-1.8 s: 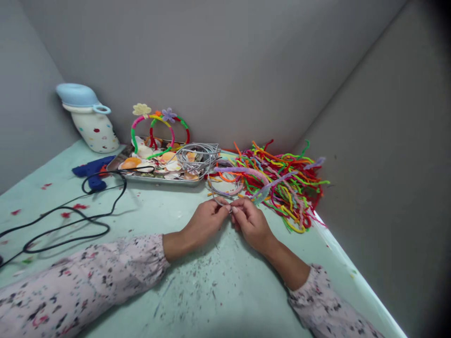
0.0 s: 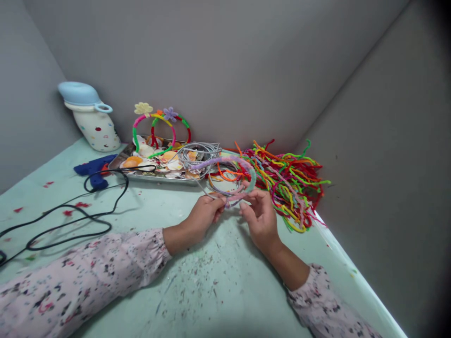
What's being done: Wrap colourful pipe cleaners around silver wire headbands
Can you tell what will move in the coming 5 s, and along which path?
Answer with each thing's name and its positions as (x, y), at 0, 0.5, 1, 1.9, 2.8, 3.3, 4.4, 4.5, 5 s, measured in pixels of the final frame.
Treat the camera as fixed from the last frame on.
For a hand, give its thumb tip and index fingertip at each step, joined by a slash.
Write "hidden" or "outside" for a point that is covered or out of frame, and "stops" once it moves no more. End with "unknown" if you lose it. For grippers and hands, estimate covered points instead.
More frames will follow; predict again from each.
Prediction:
wire headband wrapped in purple, pink and mint: (247, 166) (250, 173) (257, 185) (255, 185) (272, 179) (270, 169) (260, 175) stops
lavender pipe cleaner: (238, 188) (256, 183) (236, 191) (232, 191) (236, 203) (237, 219) (231, 222) stops
left hand: (229, 200)/(224, 208) (229, 201)/(223, 210) (231, 205)/(226, 215) (231, 207)/(228, 215) (230, 214)/(236, 208) (231, 209)/(233, 206) stops
right hand: (242, 204)/(246, 196) (241, 202)/(238, 196) (234, 206)/(232, 211) (234, 209)/(234, 211) (241, 198)/(240, 203) (239, 198)/(239, 202) (234, 202)/(234, 208) stops

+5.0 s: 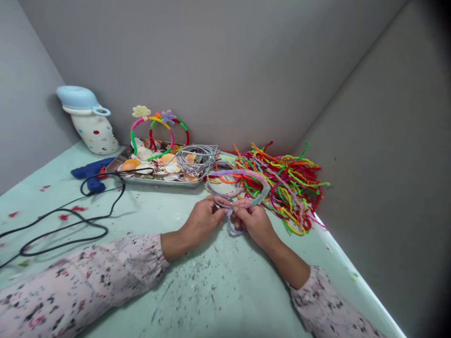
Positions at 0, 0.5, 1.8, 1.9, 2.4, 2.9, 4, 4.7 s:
wire headband wrapped in purple, pink and mint: (258, 177) (257, 176) (257, 179) (257, 179) (254, 184) (254, 186) (254, 199) (250, 207)
left hand: (227, 210)/(231, 207) (228, 210)/(229, 208) (229, 210)/(230, 209) (229, 209)/(230, 208) (229, 209)/(231, 214) (230, 210)/(229, 218) (231, 208)/(224, 220) (228, 209)/(221, 222)

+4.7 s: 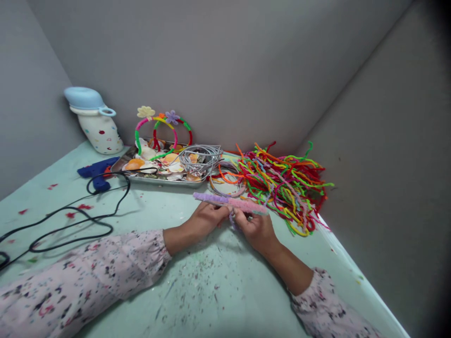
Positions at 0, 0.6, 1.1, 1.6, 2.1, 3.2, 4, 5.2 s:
wire headband wrapped in purple, pink and mint: (252, 207) (251, 208) (252, 209) (256, 204) (259, 219) (315, 192) (274, 191) (271, 193)
lavender pipe cleaner: (232, 221) (231, 223) (231, 221) (231, 220) (231, 224) (249, 218) (220, 270) (223, 271)
left hand: (231, 208)/(223, 221) (231, 211)/(224, 219) (233, 208)/(226, 217) (228, 208)/(224, 219) (230, 210)/(228, 222) (239, 230)/(250, 226) (233, 209)/(234, 206) (233, 207)/(233, 207)
right hand: (237, 210)/(232, 212) (237, 212)/(232, 212) (239, 212)/(233, 211) (236, 210)/(232, 216) (235, 213)/(235, 213) (256, 192)/(255, 200) (238, 204)/(237, 211) (236, 209)/(236, 214)

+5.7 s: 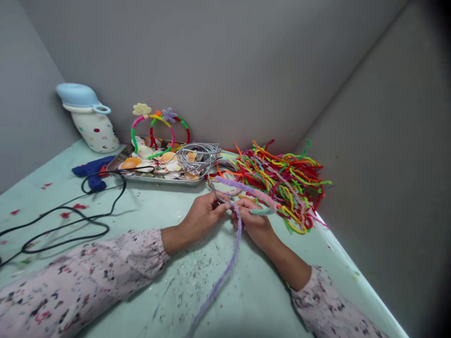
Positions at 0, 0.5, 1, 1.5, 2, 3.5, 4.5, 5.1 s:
wire headband wrapped in purple, pink and mint: (266, 199) (259, 203) (258, 202) (255, 203) (250, 206) (247, 208) (251, 207) (251, 206)
lavender pipe cleaner: (228, 269) (269, 253) (263, 253) (253, 250) (231, 254) (234, 251) (247, 246) (247, 243)
left hand: (231, 205)/(230, 205) (230, 206)/(231, 209) (230, 206)/(229, 209) (228, 206)/(227, 212) (229, 206)/(224, 216) (227, 204)/(218, 215) stops

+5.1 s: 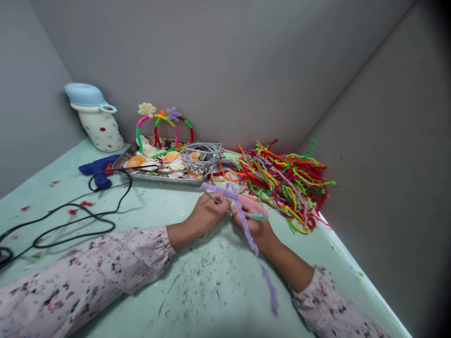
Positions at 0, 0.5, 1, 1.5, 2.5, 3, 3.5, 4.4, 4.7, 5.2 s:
wire headband wrapped in purple, pink and mint: (255, 206) (266, 192) (267, 194) (267, 198) (276, 189) (272, 193) (266, 198) (259, 212) (266, 207) (282, 194)
lavender pipe cleaner: (251, 242) (271, 219) (267, 216) (261, 213) (261, 181) (252, 184) (245, 187) (237, 190) (242, 185) (232, 180)
left hand: (231, 203)/(223, 211) (231, 197)/(228, 202) (232, 197)/(233, 202) (235, 201)/(236, 201) (235, 203)/(237, 192) (235, 202)/(236, 202) (232, 203)/(236, 203) (232, 203)/(237, 204) (234, 202)/(238, 205) (237, 204)/(239, 197)
right hand: (235, 211)/(236, 218) (235, 204)/(238, 214) (236, 205)/(238, 212) (237, 204)/(237, 213) (239, 202)/(240, 211) (238, 203)/(240, 212) (237, 206)/(240, 215) (236, 206)/(242, 215) (238, 205)/(241, 215) (242, 198)/(244, 209)

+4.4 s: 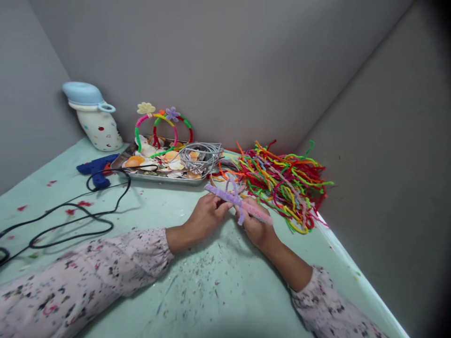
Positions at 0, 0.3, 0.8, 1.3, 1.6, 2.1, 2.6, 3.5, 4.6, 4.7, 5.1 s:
wire headband wrapped in purple, pink and mint: (257, 213) (264, 207) (280, 196) (268, 206) (258, 214) (243, 226) (231, 234) (227, 239) (261, 163) (263, 164) (268, 168)
lavender pipe cleaner: (235, 191) (240, 186) (231, 181) (235, 177) (235, 176) (236, 175) (237, 175) (239, 171) (235, 182) (233, 184) (241, 185)
left hand: (231, 204)/(236, 205) (232, 203)/(236, 206) (235, 205)/(237, 197) (233, 204)/(236, 205) (230, 203)/(232, 209) (232, 203)/(233, 208) (233, 202)/(234, 209) (232, 201)/(234, 207) (231, 198)/(233, 192) (229, 198)/(230, 193) (231, 203)/(238, 194)
right hand: (235, 207)/(240, 216) (237, 206)/(240, 215) (241, 199)/(242, 209) (237, 205)/(239, 215) (238, 208)/(239, 214) (239, 209)/(236, 211) (238, 208)/(235, 211) (237, 208)/(234, 211) (244, 200)/(244, 205) (242, 201)/(242, 206) (239, 204)/(240, 210)

